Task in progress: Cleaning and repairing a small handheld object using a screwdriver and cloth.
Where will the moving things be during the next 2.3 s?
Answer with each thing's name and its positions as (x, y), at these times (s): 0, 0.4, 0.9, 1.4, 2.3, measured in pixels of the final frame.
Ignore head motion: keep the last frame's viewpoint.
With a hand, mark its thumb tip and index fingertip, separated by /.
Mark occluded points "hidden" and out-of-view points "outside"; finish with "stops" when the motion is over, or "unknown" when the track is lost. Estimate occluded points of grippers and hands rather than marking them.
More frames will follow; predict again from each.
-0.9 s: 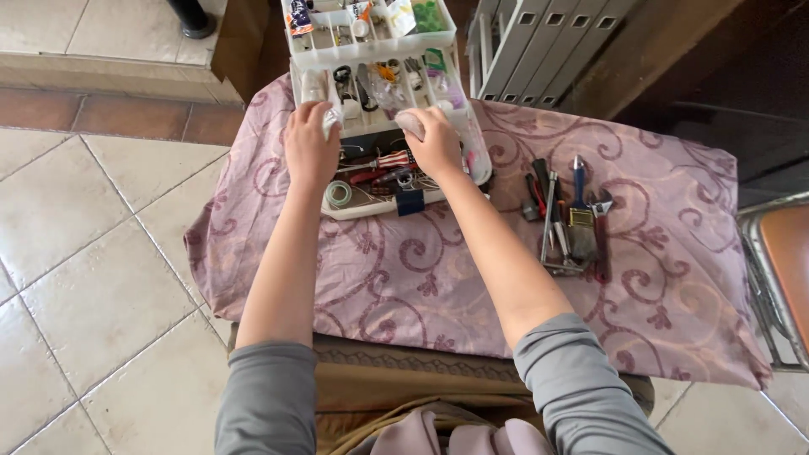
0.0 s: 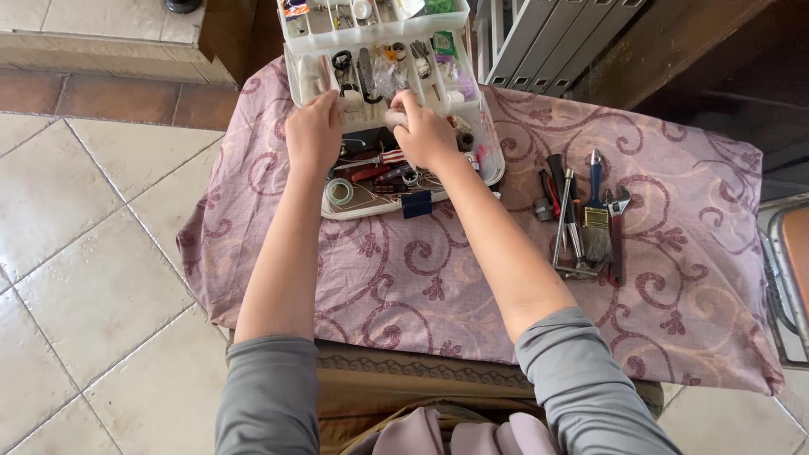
small pale pink cloth: (396, 119) (431, 128) (533, 204) (523, 228) (489, 237)
small black and white object: hidden hidden (501, 184) (491, 181) (475, 243)
left hand: (335, 103)/(334, 94) (373, 140)/(360, 102) (484, 209)/(494, 190) (492, 216)/(501, 190) (468, 243)/(468, 231)
right hand: (401, 124)/(395, 102) (438, 140)/(426, 97) (529, 207)/(530, 188) (516, 230)/(526, 215) (490, 248)/(496, 237)

